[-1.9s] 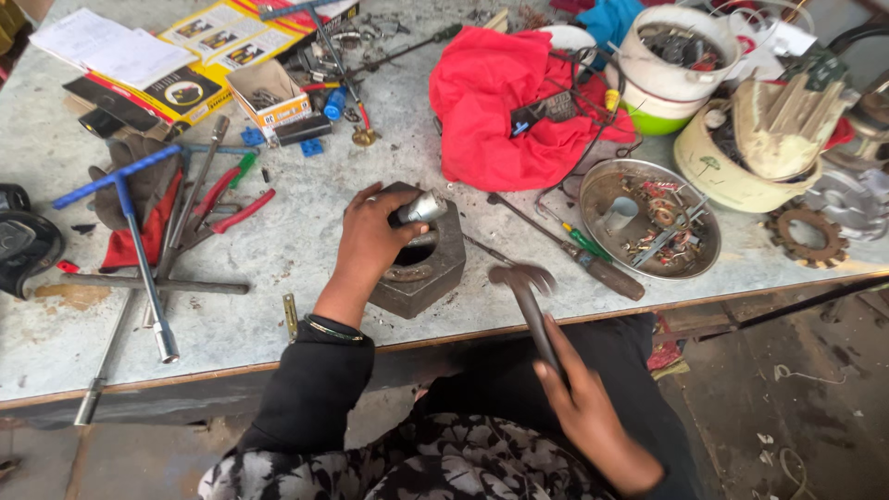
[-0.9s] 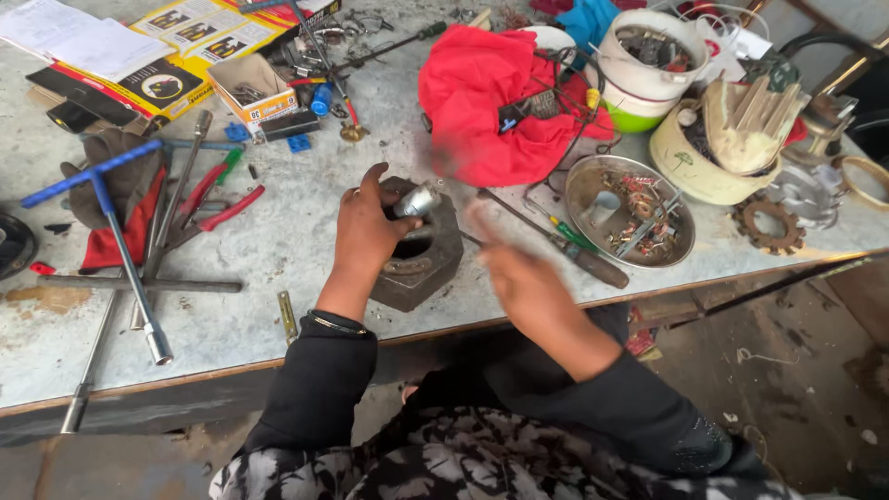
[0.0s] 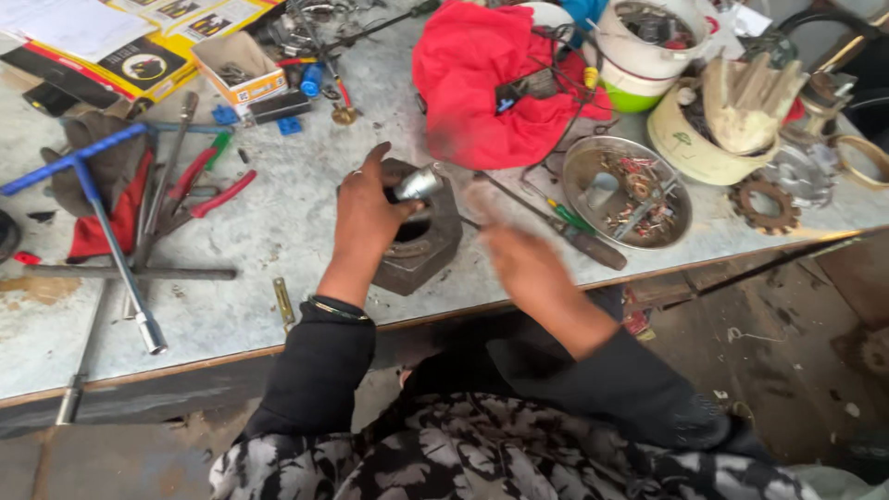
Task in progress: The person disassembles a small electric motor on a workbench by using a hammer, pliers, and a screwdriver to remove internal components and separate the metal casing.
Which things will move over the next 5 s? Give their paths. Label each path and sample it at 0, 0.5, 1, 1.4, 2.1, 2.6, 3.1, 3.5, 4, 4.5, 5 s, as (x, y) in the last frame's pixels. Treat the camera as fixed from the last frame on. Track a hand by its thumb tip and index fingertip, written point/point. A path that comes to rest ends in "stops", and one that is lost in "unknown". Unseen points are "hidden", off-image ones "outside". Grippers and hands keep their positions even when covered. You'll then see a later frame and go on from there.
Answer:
claw hammer with metal handle: (469, 192) (490, 214) (544, 282) (535, 289) (536, 291) (540, 266) (466, 231) (659, 127) (658, 113) (582, 161) (531, 241)
small silver cylindrical electric motor: (418, 185) (400, 180) (409, 184) (420, 181) (422, 185) (421, 190) (412, 185) (416, 188) (419, 189) (420, 187) (410, 190)
left hand: (417, 210)/(387, 146) (417, 210)/(381, 147) (417, 206)/(402, 164) (422, 207)/(421, 161) (424, 205)/(425, 163) (425, 209)/(421, 171) (415, 206)/(411, 167) (422, 209)/(414, 176) (421, 210)/(413, 175) (423, 209)/(415, 172) (409, 211)/(406, 171)
right hand: (494, 230)/(488, 175) (491, 257)/(486, 213) (542, 326)/(559, 282) (533, 330)/(547, 290) (532, 331)/(544, 293) (537, 311)/(549, 276) (477, 278)/(477, 222) (551, 227)/(565, 173) (539, 224)/(548, 166) (495, 233)/(498, 181) (535, 271)/(533, 230)

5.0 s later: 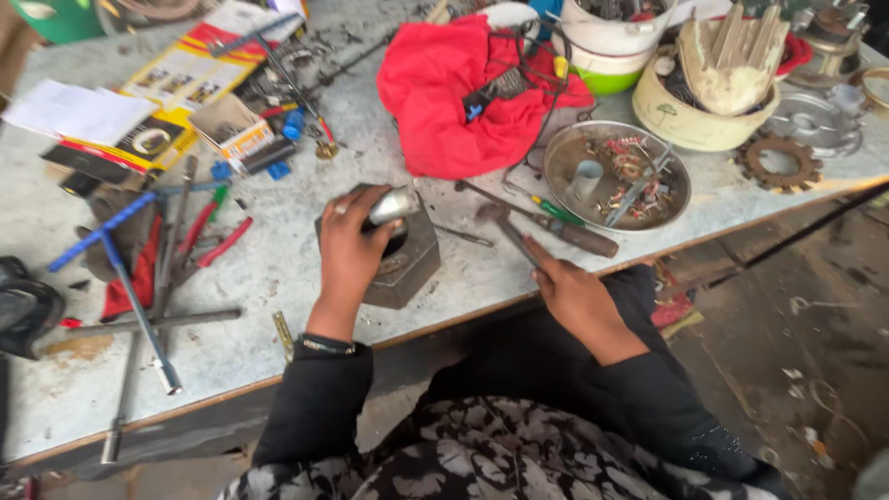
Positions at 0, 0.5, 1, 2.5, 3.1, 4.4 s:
claw hammer with metal handle: (520, 243) (530, 244) (551, 251) stops
small silver cylindrical electric motor: (392, 206) (523, 317) (606, 390) (616, 418) (610, 413) (606, 397)
left hand: (395, 226)/(384, 188) (521, 334)/(527, 284) (597, 424)/(613, 372) (616, 452)/(632, 401) (622, 458)/(630, 400) (631, 430)/(617, 378)
right hand: (534, 272)/(526, 231) (560, 284)/(556, 254) (620, 428)/(636, 361) (632, 453)/(644, 398) (634, 441)/(639, 389) (625, 403)/(632, 373)

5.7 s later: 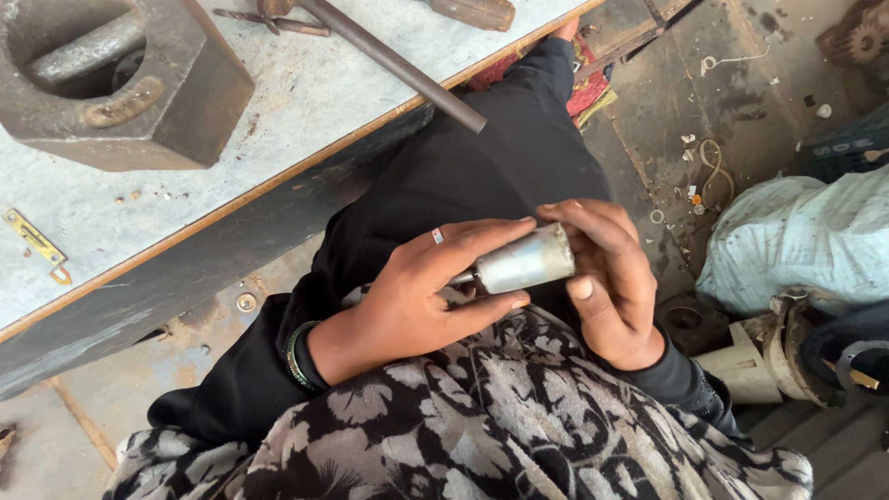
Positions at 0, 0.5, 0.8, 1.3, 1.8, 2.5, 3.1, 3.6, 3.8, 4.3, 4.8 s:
small silver cylindrical electric motor: (525, 260) (551, 252) (547, 258) (554, 257) (527, 278) (509, 276) (504, 271) (555, 262) (547, 276) (504, 270) (501, 258)
left hand: (523, 305)/(527, 223) (522, 307)/(540, 241) (520, 303)/(540, 259) (513, 291)/(525, 270) (482, 274)/(508, 247) (473, 248)/(497, 233) (468, 245)/(492, 245) (494, 269)/(479, 240) (510, 321)/(520, 233) (518, 306)/(528, 245) (505, 296)/(517, 237)
right hand: (571, 282)/(569, 210) (600, 240)/(546, 202) (593, 240)/(534, 209) (599, 255)/(557, 217) (549, 298)/(516, 250) (518, 311)/(492, 263) (500, 306)/(490, 253) (539, 284)/(549, 235) (523, 310)/(542, 251) (528, 283)/(517, 250) (502, 282)/(499, 272)

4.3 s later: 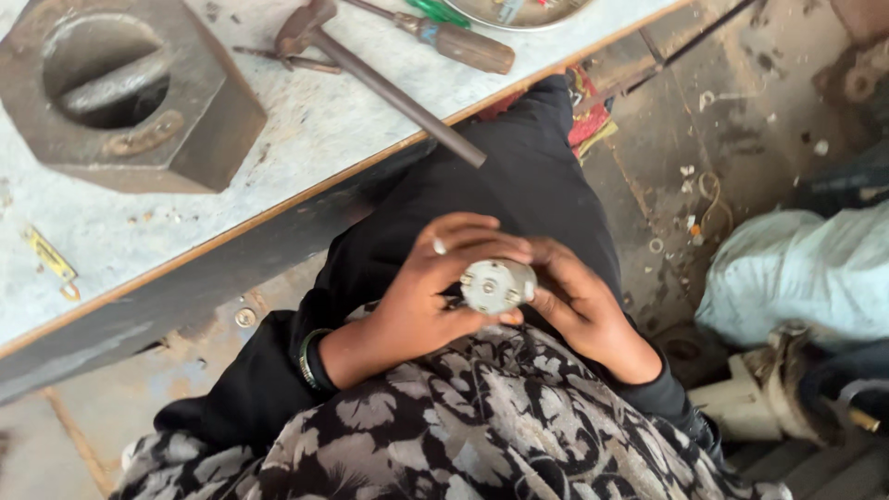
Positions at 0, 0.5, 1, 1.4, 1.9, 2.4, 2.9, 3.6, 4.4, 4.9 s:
claw hammer with metal handle: (386, 89) (386, 89) (386, 89) (386, 89) (386, 89) (383, 87) (390, 88) outside (335, 94) (312, 84)
small silver cylindrical electric motor: (497, 283) (495, 272) (459, 216) (478, 255) (487, 264) (187, 65) (167, 38) (187, 39) (165, 49) (179, 67)
left hand: (511, 319)/(520, 260) (499, 310)/(510, 252) (471, 257)/(466, 190) (468, 270)/(476, 205) (452, 274)/(480, 211) (224, 96)/(155, 30) (192, 66)/(149, 7) (204, 75)/(169, 10) (189, 71)/(150, 17) (205, 96)/(165, 45)
right hand: (521, 297)/(511, 264) (496, 296)/(493, 285) (471, 272)/(481, 260) (476, 275)/(474, 254) (478, 277)/(475, 251) (453, 187)/(445, 142) (427, 141)/(422, 98) (322, 70)/outside (361, 160)/(339, 69) (345, 155)/(318, 68)

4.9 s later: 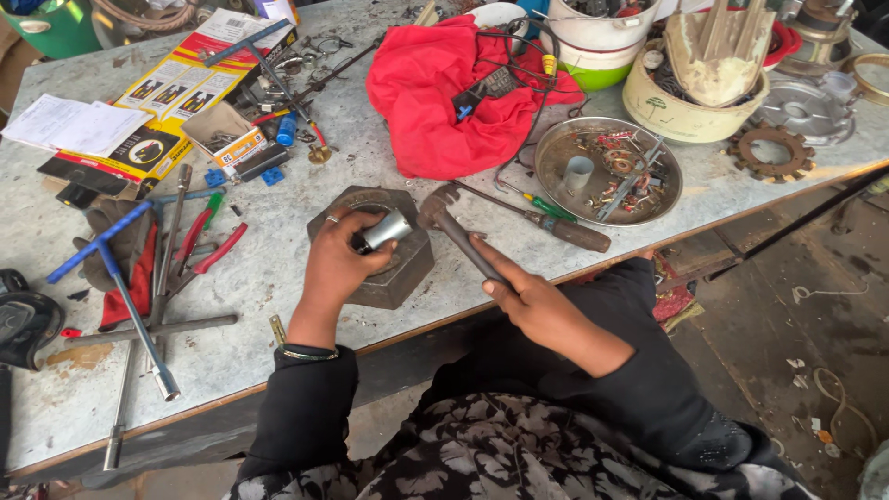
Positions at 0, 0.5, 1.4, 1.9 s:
claw hammer with metal handle: (464, 242) (453, 238) (457, 237) (492, 184)
right hand: (484, 286)/(473, 233) (472, 274)/(462, 222) (467, 281)/(457, 236) (504, 256)/(509, 186)

